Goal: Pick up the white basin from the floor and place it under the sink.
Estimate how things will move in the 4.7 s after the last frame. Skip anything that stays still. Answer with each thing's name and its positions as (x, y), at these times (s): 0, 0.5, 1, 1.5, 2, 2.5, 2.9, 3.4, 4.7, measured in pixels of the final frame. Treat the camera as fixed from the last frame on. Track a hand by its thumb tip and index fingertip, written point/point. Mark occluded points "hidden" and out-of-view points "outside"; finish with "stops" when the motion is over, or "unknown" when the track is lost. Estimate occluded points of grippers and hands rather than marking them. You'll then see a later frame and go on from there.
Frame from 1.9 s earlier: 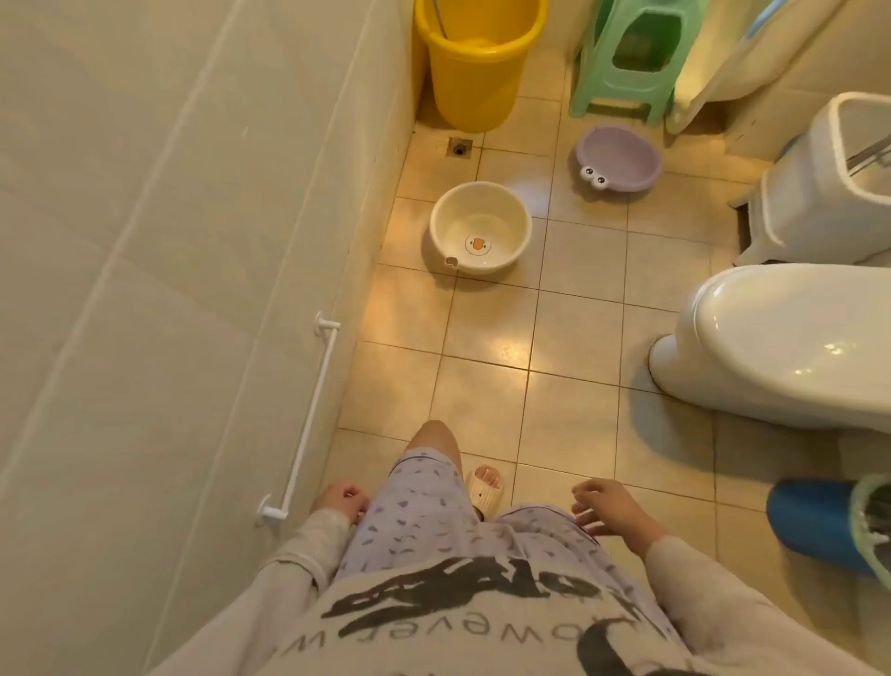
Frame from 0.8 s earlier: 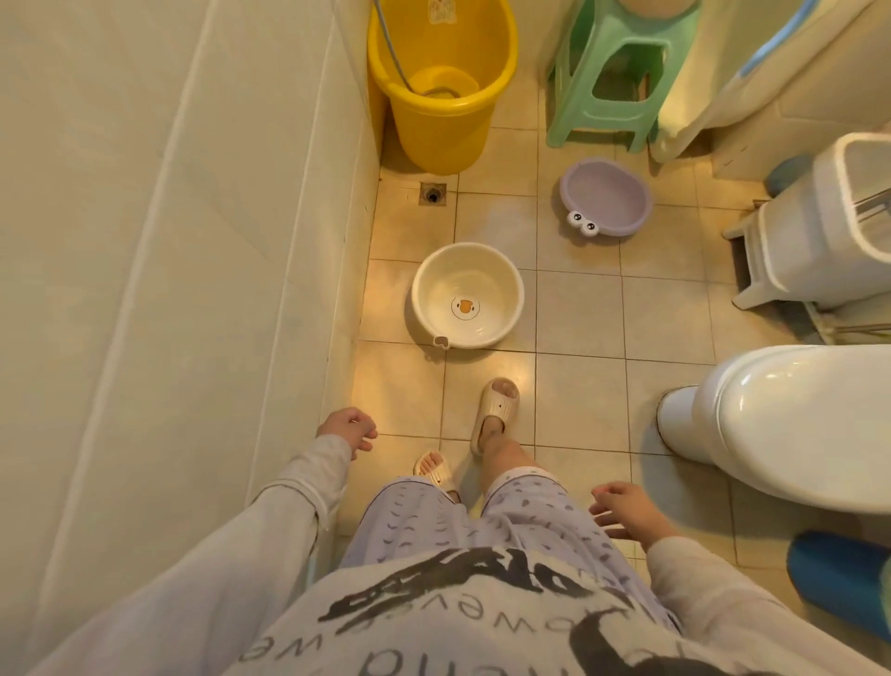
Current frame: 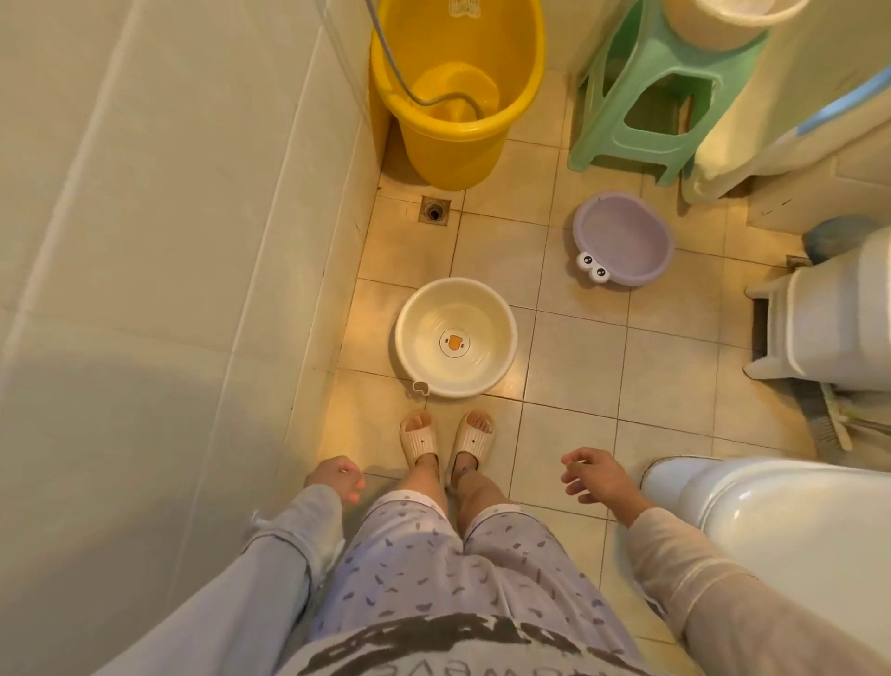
white basin with duck print: (455, 337) (455, 337) (456, 334) (466, 344) (474, 361) (538, 399) (573, 498) outside outside
left hand: (352, 477)/(359, 481) (383, 379)/(385, 384) (405, 340)/(390, 339) (396, 348)/(393, 353) (355, 356)/(353, 355) (410, 359)/(409, 347) (505, 371)/(525, 352) (613, 608)/(639, 638) outside
right hand: (573, 466)/(562, 466) (537, 385)/(530, 387) (507, 354)/(521, 345) (526, 368)/(535, 360) (572, 405)/(575, 386) (638, 466)/(650, 445) (601, 624)/(621, 613) outside outside

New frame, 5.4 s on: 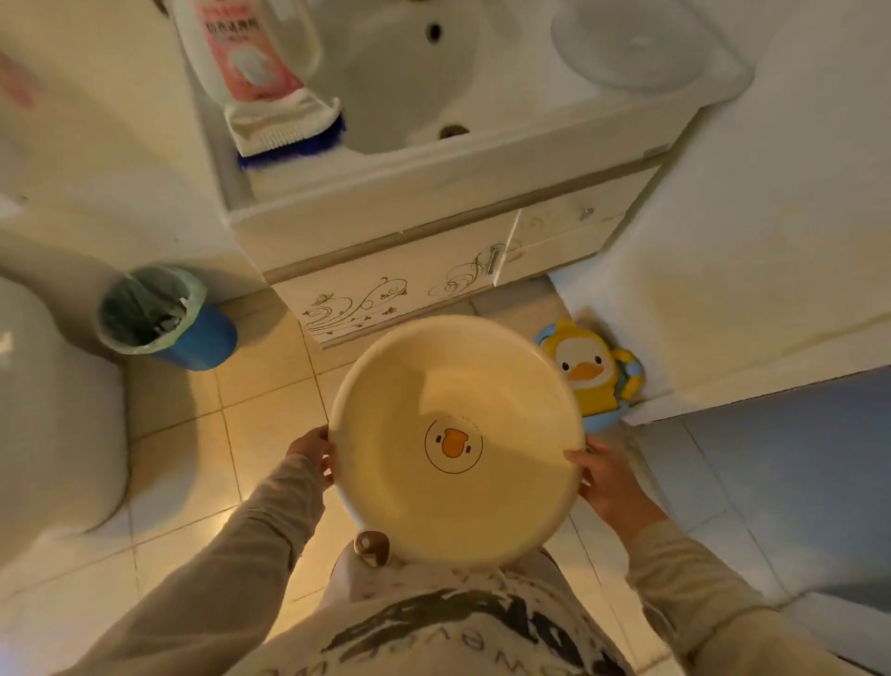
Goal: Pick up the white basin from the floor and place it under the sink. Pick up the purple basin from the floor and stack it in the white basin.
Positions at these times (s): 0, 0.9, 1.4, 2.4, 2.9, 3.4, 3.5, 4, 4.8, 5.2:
white basin with duck print: (455, 440) (500, 441) (455, 426) (428, 334) (428, 334) (428, 334) (428, 334) (428, 334) (428, 334) hidden
left hand: (336, 444)/(344, 432) (413, 494)/(408, 478) (400, 445)/(395, 444) (406, 373)/(409, 374) (434, 563)/(440, 562) (390, 549)/(396, 540) (410, 572)/(415, 562) outside outside outside
right hand: (563, 454)/(561, 431) (584, 422)/(576, 408) (514, 411)/(511, 407) (491, 358)/(493, 353) (582, 475)/(578, 482) (590, 404)/(590, 409) (571, 381)/(572, 388) (438, 448)/(436, 458) (315, 523)/(317, 527) (161, 598)/(171, 598)

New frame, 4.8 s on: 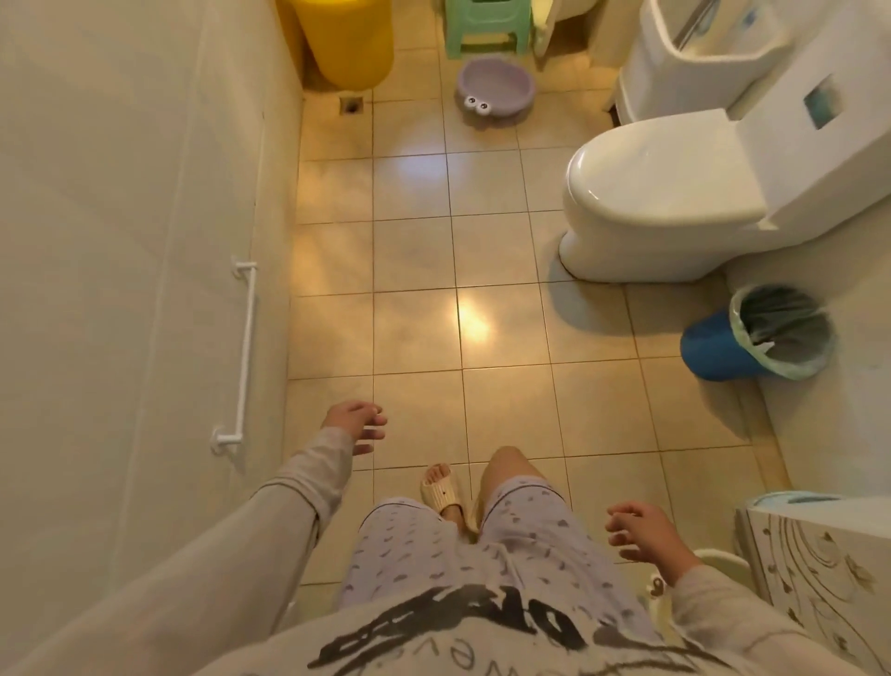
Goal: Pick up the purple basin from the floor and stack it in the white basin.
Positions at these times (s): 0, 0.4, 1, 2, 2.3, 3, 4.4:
left hand: (374, 411)/(383, 409) (372, 359)/(380, 363) (358, 259)/(364, 271) (394, 62)/(400, 64) (403, 42)/(407, 46) outside (460, 74)/(460, 75)
right hand: (620, 524)/(609, 518) (585, 379)/(577, 380) (550, 193)/(542, 194) (562, 73)/(557, 76) (568, 6)/(562, 12) outside (523, 103)/(527, 104)

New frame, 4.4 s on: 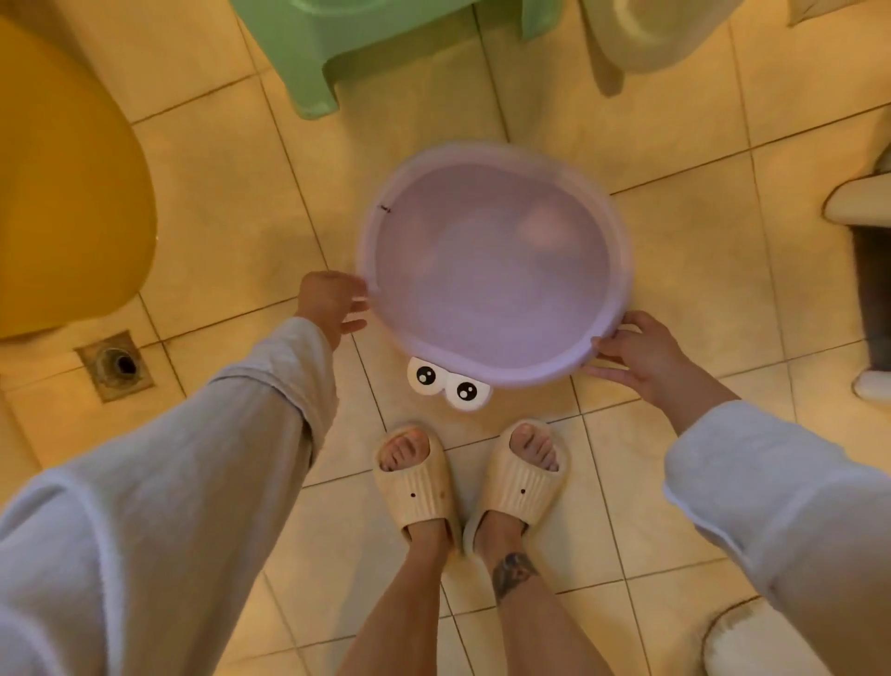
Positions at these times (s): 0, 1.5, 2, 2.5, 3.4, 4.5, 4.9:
purple basin with cartoon eyes: (493, 265) outside hidden hidden hidden outside outside
left hand: (362, 286)/(365, 282) outside unknown

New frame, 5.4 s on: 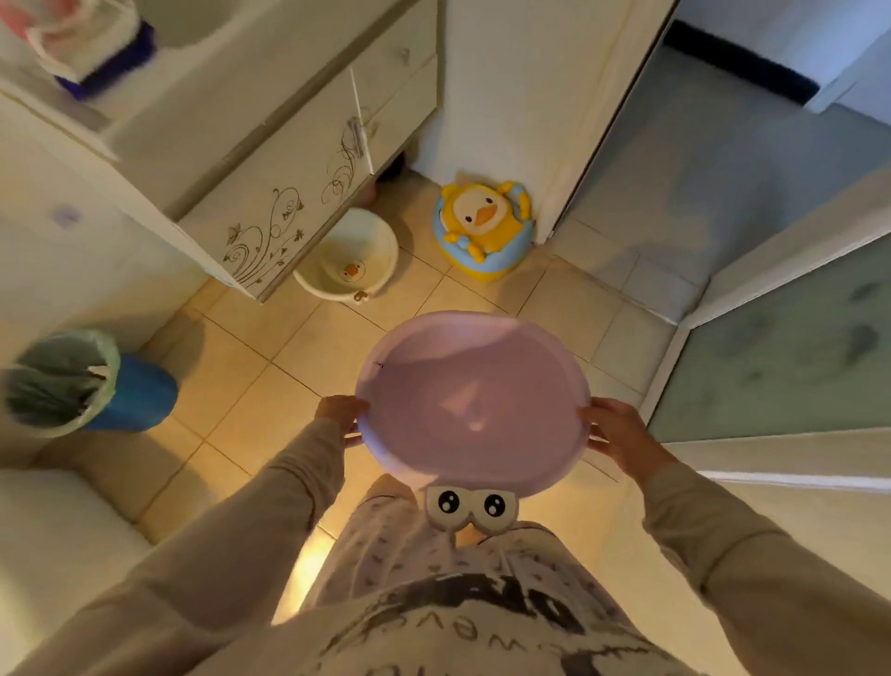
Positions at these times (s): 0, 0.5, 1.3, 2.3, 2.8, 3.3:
purple basin with cartoon eyes: (472, 406) (484, 297) (429, 220) (423, 280) (379, 266) (343, 255)
left hand: (369, 410)/(370, 406) (396, 319)/(393, 316) (371, 277)/(370, 268) (398, 317)/(398, 327) unknown
right hand: (575, 409)/(575, 400) (570, 277)/(572, 275) (485, 176)/(481, 182) (454, 244)/(450, 243) unknown

